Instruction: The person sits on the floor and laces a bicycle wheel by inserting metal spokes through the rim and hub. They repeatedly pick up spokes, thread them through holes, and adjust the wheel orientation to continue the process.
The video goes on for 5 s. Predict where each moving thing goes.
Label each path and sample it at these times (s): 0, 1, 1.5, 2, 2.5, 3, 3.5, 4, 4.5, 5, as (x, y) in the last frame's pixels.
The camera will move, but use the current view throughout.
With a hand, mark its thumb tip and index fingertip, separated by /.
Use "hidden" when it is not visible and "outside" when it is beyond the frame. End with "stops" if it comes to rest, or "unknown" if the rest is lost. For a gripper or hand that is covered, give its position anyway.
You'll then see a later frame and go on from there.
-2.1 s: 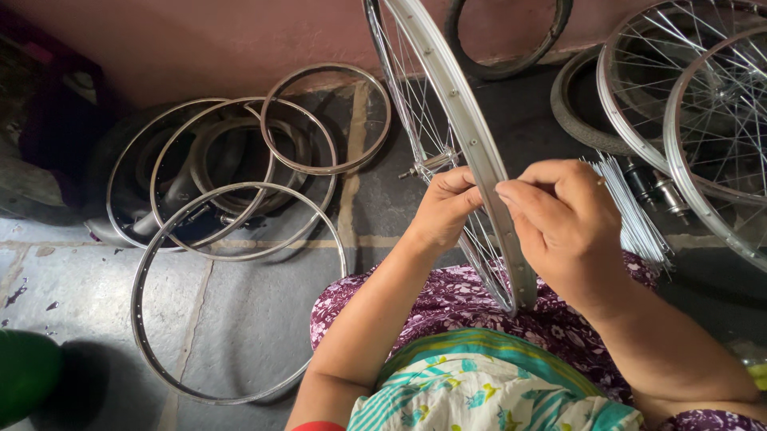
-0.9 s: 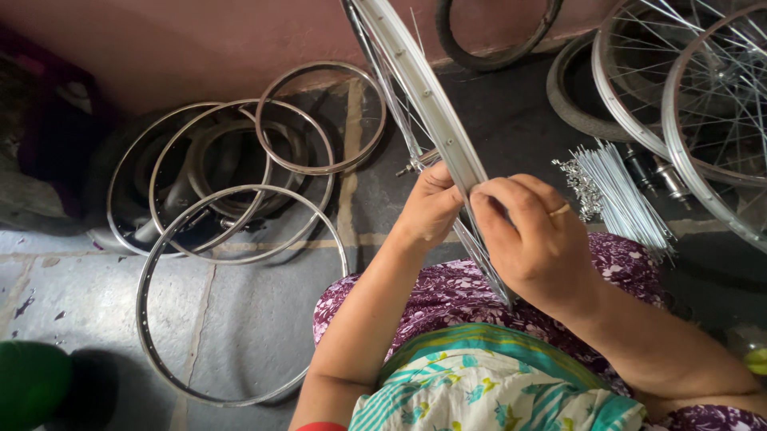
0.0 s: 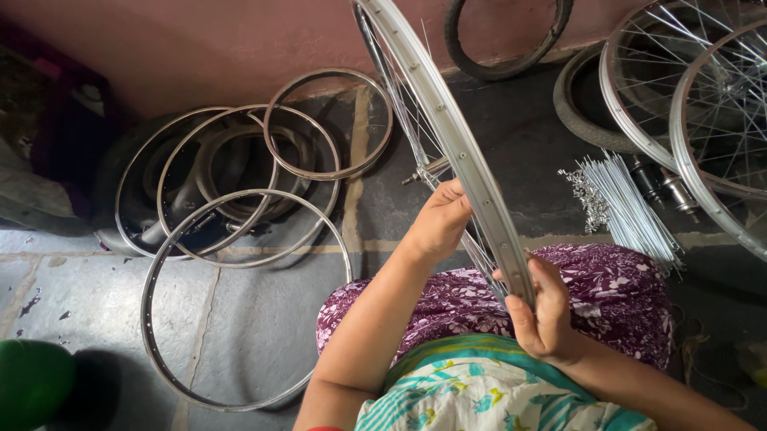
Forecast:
silver spoked bicycle wheel: (446, 158) (443, 157) (440, 153) (381, 154) (386, 157) (402, 156) (419, 151) stops
left hand: (478, 195)/(494, 203) (476, 201)/(491, 180) (461, 178)/(486, 153) (326, 234)/(317, 180) (307, 240)/(297, 194) (334, 248)/(329, 204) (358, 255)/(357, 210) (354, 264)/(355, 220) (390, 282)/(377, 244) (390, 195)/(391, 157)
right hand: (514, 297)/(534, 262) (506, 296)/(525, 263) (498, 286)/(519, 254) (423, 286)/(406, 258) (444, 120)/(459, 102) (393, 180)/(368, 168) (402, 164)/(387, 147) (404, 155)/(393, 150) (409, 150)/(405, 147) (405, 171)/(396, 164)

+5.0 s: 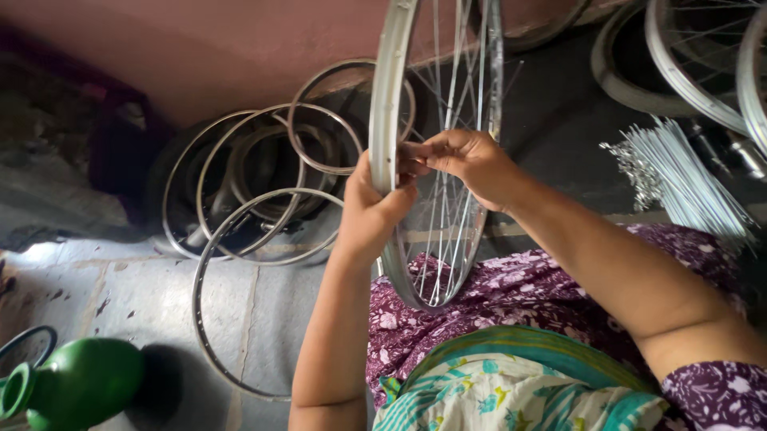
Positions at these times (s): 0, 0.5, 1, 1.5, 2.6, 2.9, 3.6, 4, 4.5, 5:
silver spoked bicycle wheel: (441, 134) (440, 151) (424, 161) (408, 157) (485, 129) stops
left hand: (411, 188)/(410, 148) (391, 230)/(388, 205) (365, 269)/(357, 246) (322, 242)/(327, 208) (526, 150)/(544, 138) (521, 159)/(532, 164) (523, 164)/(532, 156) (524, 166)/(534, 153) (528, 169)/(536, 161) (527, 169)/(535, 161)
right hand: (428, 160)/(418, 153) (636, 176)/(634, 173) (615, 188)/(624, 187) (610, 168)/(615, 169) (539, 299)/(532, 292) (544, 303)/(537, 296) (602, 189)/(601, 174) (543, 166)/(536, 156) (557, 160)/(558, 151) (546, 168)/(539, 159)

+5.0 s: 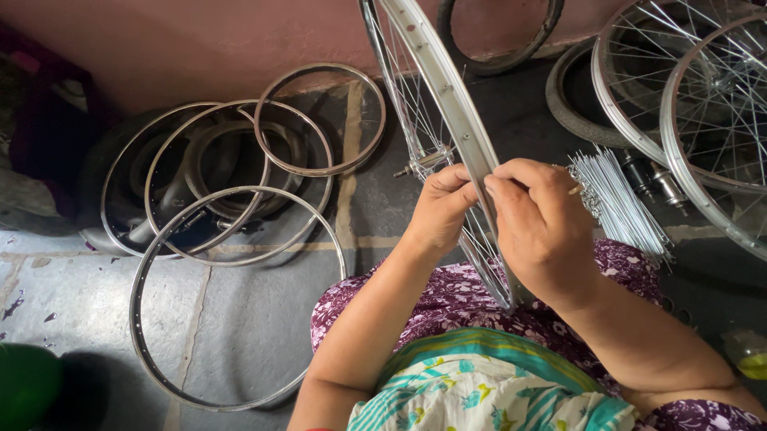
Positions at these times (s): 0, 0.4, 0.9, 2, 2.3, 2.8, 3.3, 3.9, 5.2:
silver spoked bicycle wheel: (443, 151) (439, 152) (435, 151) (437, 156) (436, 154) (435, 156) (432, 158) (437, 154) (374, 155)
left hand: (480, 186)/(487, 179) (473, 187)/(482, 177) (465, 188)/(477, 177) (471, 196)/(482, 188) (460, 195)/(485, 200) (464, 187)/(480, 193) (463, 194)/(472, 186) (448, 182)/(458, 171) (375, 231)/(325, 160)
right hand: (497, 185)/(491, 176) (483, 190)/(481, 181) (475, 207)/(471, 190) (514, 292)/(526, 254) (505, 290)/(517, 248) (503, 292)/(515, 251) (499, 294)/(510, 252) (500, 291)/(514, 249) (426, 304)/(420, 263)

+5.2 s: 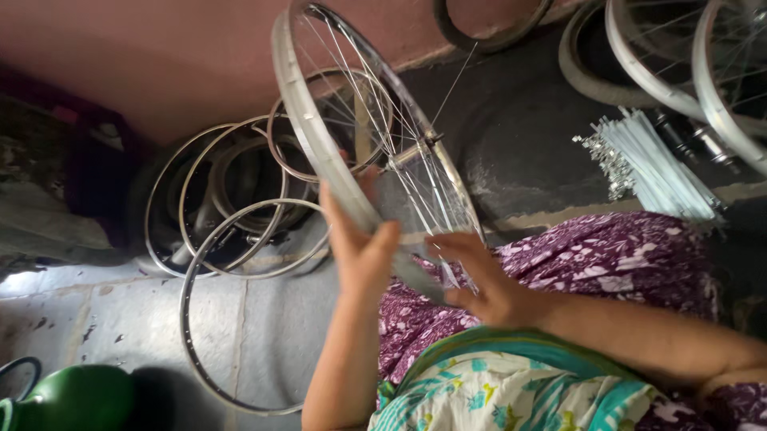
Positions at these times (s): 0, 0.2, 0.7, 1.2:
silver spoked bicycle wheel: (378, 153) (371, 155) (394, 153) (393, 149)
left hand: (388, 229)/(331, 165) (317, 239)/(278, 171) (328, 253)/(301, 173) (320, 202)/(281, 130)
right hand: (452, 296)/(440, 255) (461, 166)/(467, 146) (459, 98)/(467, 75) (563, 164)/(576, 150)

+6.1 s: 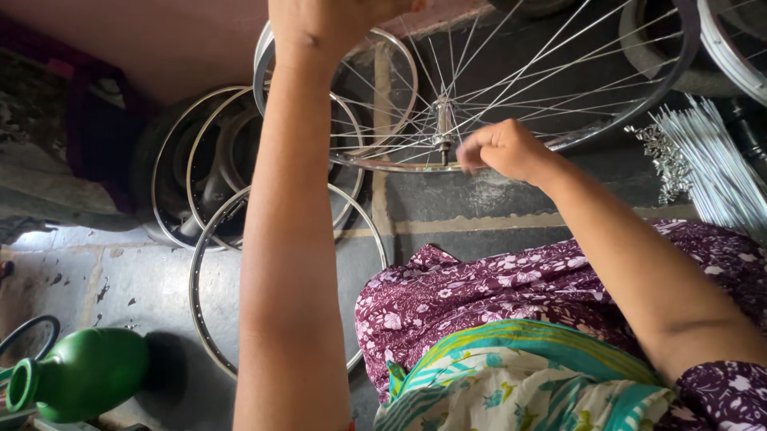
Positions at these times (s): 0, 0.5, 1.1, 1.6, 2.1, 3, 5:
silver spoked bicycle wheel: hidden hidden (462, 99) (453, 115) (415, 113) (434, 119) (448, 118)
thin metal spoke: hidden hidden hidden (547, 56) (567, 110) (572, 140) (575, 161)
right hand: (483, 153)/(460, 160) (482, 144)/(456, 133) (544, 235)/(520, 232) (600, 188)/(587, 173) (515, 114)/(514, 109) (546, 132)/(549, 130) (559, 148)/(561, 148)

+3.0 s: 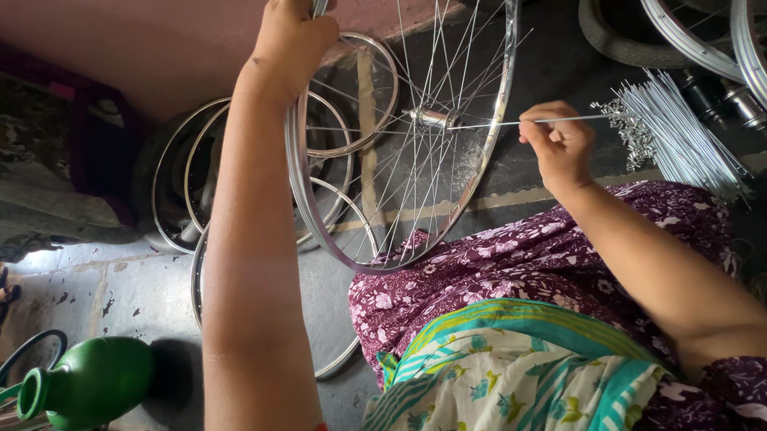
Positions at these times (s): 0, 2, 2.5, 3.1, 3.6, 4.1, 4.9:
silver spoked bicycle wheel: (413, 117) (429, 117) (425, 107) (427, 103) (431, 106) (433, 114) (434, 107)
thin metal spoke: (535, 121) (539, 139) hidden hidden (405, 49) (429, 23) (408, 101)
left hand: (324, 31)/(328, 14) (358, 22)/(355, 33) outside outside (366, 13)/outside (367, 49)/outside (410, 177)/(377, 125)
right hand: (523, 123)/(525, 120) (536, 137)/(537, 136) (436, 118)/(421, 85) (430, 106)/(393, 70) (421, 85)/(419, 76) outside/(415, 12) (419, 116)/(411, 115)

